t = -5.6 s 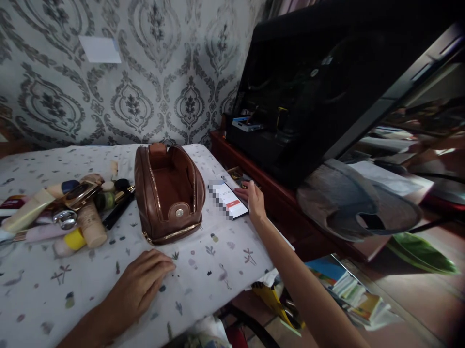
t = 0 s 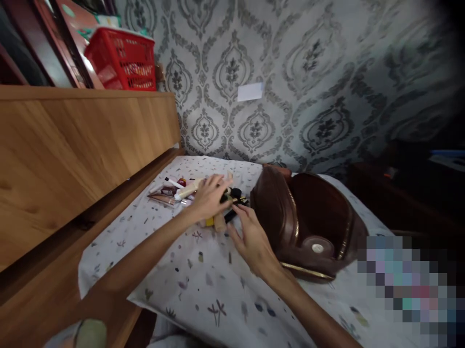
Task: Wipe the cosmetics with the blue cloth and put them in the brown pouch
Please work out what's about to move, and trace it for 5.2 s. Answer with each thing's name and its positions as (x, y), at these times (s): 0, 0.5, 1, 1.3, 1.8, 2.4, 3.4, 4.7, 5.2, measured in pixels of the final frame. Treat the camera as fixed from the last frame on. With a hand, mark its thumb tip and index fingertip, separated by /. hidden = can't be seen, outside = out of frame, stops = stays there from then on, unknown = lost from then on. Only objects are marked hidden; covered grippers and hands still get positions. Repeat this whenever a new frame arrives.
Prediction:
large beige tube: (219, 222) (213, 206) (215, 205) (215, 204) (215, 205) (215, 204) (218, 209) stops
small jar with blue lid: (203, 178) (201, 174) (199, 164) (209, 161) (214, 162) (204, 169) (207, 171) stops
left hand: (228, 200)/(230, 182) (200, 187)/(212, 179) (185, 171)/(187, 163) (208, 167)/(207, 157) (215, 166)/(214, 162) (203, 174)/(207, 168) (236, 183)/(234, 177) (236, 198)/(242, 192) (192, 262)/(197, 259)
right hand: (229, 223)/(228, 207) (216, 224)/(216, 207) (217, 222)/(219, 205) (219, 220)/(220, 204) (220, 220)/(219, 203) (222, 218)/(221, 206) (223, 220)/(220, 208) unknown

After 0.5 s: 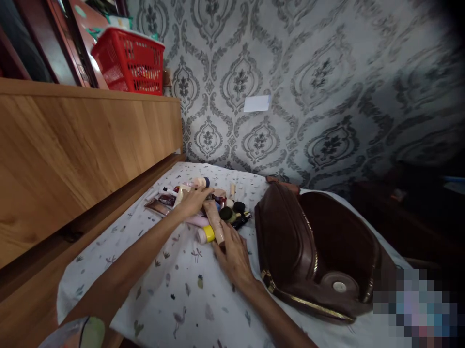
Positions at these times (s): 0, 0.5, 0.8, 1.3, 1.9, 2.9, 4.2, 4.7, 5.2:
black smartphone: (420, 309) (420, 309) (420, 309) (420, 309) (420, 309) (420, 309) hidden hidden (116, 223)
large beige tube: (214, 220) (216, 219) (217, 218) (217, 219) (217, 218) (219, 224) stops
small jar with blue lid: (203, 183) (201, 173) (211, 169) (216, 171) (205, 177) (209, 180) stops
left hand: (201, 198)/(214, 190) (186, 179)/(188, 170) (209, 176)/(209, 165) (217, 175)/(215, 170) (204, 183)/(208, 176) (239, 195)/(237, 188) (241, 214)/(247, 208) (191, 293)/(197, 287) (112, 239)/(121, 224)
right hand: (217, 241)/(218, 222) (219, 239)/(222, 221) (221, 238)/(222, 219) (222, 237)/(222, 219) stops

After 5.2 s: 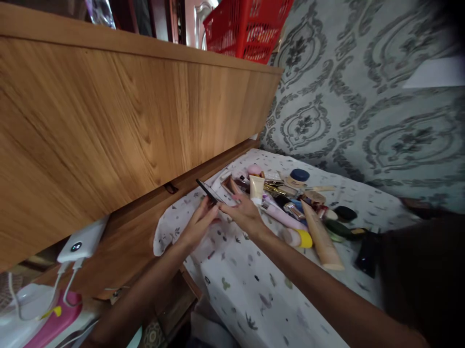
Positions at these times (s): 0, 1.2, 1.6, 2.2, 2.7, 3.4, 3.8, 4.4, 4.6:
black smartphone: (209, 192) (198, 172) stops
blue cloth: hidden hidden hidden (333, 215) (333, 215) (333, 215) (333, 215) (354, 216) (365, 194)
large beige tube: (321, 237) (321, 237) (321, 237) (325, 229) (329, 238) (350, 234) (339, 232) (342, 243) (342, 238)
cream tube with white cap: (256, 189) (256, 189) (256, 189) (256, 189) (243, 184) hidden hidden (237, 193) (237, 193)
long pink tube: (282, 216) (282, 216) (282, 216) (308, 225) (315, 217) stops
left hand: (218, 206)/(218, 195) (188, 191)/(194, 191) (205, 202)/(204, 197) (290, 227)/(306, 212) (270, 211)/(275, 206) (262, 186)/(265, 186) (261, 178)/(263, 177) (309, 209)/(308, 203) (305, 186)/(305, 186)
right hand: (218, 202)/(229, 198) (195, 175)/(204, 173) (219, 192)/(217, 187) (322, 259)/(322, 238) (333, 261)/(325, 244) (364, 253)/(352, 243) (334, 252)/(328, 240) (323, 255)/(317, 236) (339, 258)/(335, 240)

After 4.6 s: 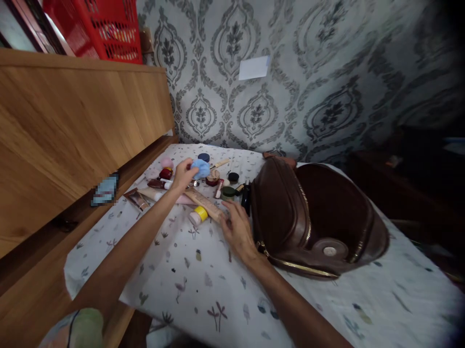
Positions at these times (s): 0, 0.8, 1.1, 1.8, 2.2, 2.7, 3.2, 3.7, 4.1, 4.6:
blue cloth: (200, 169) (183, 215) (177, 209) (172, 200) (168, 204) (171, 209) (194, 211) (218, 227) (212, 223) (211, 229)
red jar with rose-gold lid: (213, 177) (213, 177) (213, 177) (211, 177) (212, 178) (211, 221) (219, 211) (223, 218) (217, 220) (218, 220)
large beige tube: (206, 205) (211, 213) (210, 202) stops
left hand: (196, 169)/(196, 169) (197, 200)/(200, 199) (192, 194)/(195, 194) (197, 199)/(200, 196) (193, 197)/(197, 195) (198, 205)/(200, 199) (201, 206)/(202, 195) (222, 219)/(223, 208) (215, 209)/(215, 203) (213, 210)/(215, 204)
right hand: (222, 216)/(220, 203) (225, 209)/(225, 206) (224, 196)/(222, 194) (207, 177)/(213, 171) (208, 174)/(215, 173) (207, 227)/(213, 210) (215, 218)/(220, 200) (210, 227)/(219, 195) (209, 230)/(213, 199) (210, 229)/(212, 199)

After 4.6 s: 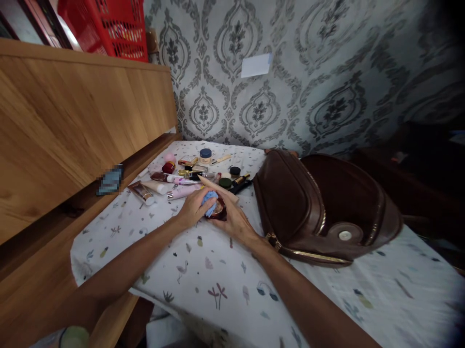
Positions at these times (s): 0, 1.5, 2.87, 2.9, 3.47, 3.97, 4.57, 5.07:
blue cloth: (210, 202) (207, 200) (211, 202) (211, 202) (205, 204) (206, 203) (210, 209) (212, 212)
red jar with rose-gold lid: (219, 209) (219, 207) (224, 201) (224, 201) (220, 205) (219, 208) (225, 213) (227, 214)
left hand: (213, 197)/(215, 193) (212, 195)/(215, 192) (211, 198)/(220, 189) (211, 199)/(221, 190) (215, 202)/(215, 191) (215, 220)/(216, 195) (219, 220)/(222, 200) (218, 217)/(223, 201)
right hand: (210, 217)/(212, 188) (210, 219)/(210, 196) (219, 201)/(219, 193) (221, 200)/(219, 194) (218, 200)/(217, 196) (216, 216)/(219, 200) (226, 211)/(227, 210) (224, 223)/(228, 207)

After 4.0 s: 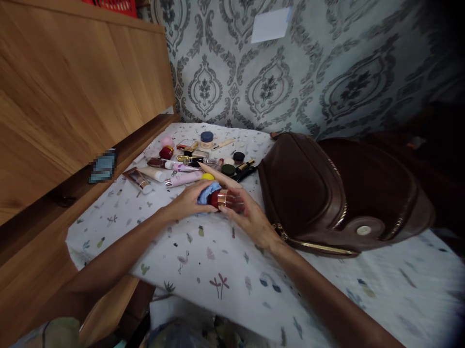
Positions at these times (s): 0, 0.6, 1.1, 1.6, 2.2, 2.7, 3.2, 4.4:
blue cloth: (209, 193) (213, 199) (215, 202) (212, 201) (213, 199) (208, 198) (212, 200) (212, 203)
red jar with rose-gold lid: (225, 199) (230, 205) stops
left hand: (219, 211)/(220, 184) (224, 211)/(227, 190) (222, 208)/(228, 191) (221, 201)/(230, 191) (221, 203)/(225, 198) (218, 199)/(222, 193) (220, 203)/(225, 197) (219, 204)/(228, 198)
right hand: (220, 207)/(223, 190) (231, 203)/(231, 200) (228, 214)/(232, 197) (228, 213)/(232, 197) (227, 213)/(231, 196) (229, 218)/(226, 195) (230, 211)/(233, 194) (231, 212)/(232, 193)

